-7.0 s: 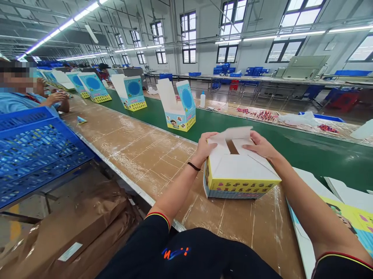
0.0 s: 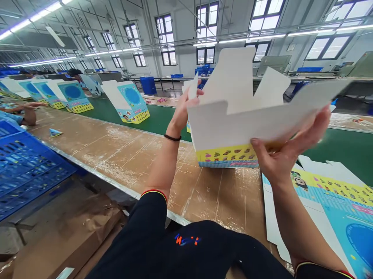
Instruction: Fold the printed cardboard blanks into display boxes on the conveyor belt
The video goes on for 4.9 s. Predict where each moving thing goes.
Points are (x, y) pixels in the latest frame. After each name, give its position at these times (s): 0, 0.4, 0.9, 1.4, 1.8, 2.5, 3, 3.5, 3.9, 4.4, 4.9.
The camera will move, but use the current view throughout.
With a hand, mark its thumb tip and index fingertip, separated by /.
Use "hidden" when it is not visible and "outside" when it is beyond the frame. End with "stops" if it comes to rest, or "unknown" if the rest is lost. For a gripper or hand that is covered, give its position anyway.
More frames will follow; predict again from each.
blue and yellow printed cardboard box: (239, 124) (235, 130) (239, 142) (232, 170) (236, 174) (233, 182) (233, 184) (226, 187) (227, 187) (221, 181) (213, 168)
left hand: (200, 100)/(204, 93) (213, 126)/(213, 100) (218, 149)/(217, 107) (224, 142)/(214, 118) (211, 156)/(201, 138) (207, 161)/(210, 164) (215, 173)/(218, 153) (192, 159)/(193, 151) (158, 165)/(169, 165) (140, 176)/(151, 183) (182, 183)/(192, 186)
right hand: (252, 141)/(305, 106) (239, 142)/(245, 130) (222, 145)/(235, 157) (218, 165)/(228, 178) (261, 142)/(254, 138) (236, 154)/(233, 159) (227, 162)/(223, 144) unknown

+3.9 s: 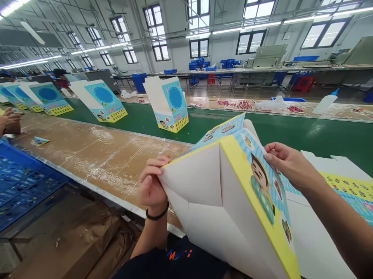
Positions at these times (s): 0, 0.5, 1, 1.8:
blue and yellow printed cardboard box: (230, 198) (223, 190) (214, 173) (202, 184)
left hand: (151, 178)/(164, 175) (130, 194)/(145, 197) (179, 196)/(191, 198) (161, 179)/(159, 176)
right hand: (260, 155)/(264, 154) (270, 181)/(261, 170) (244, 169)/(236, 157) (230, 169)/(219, 143)

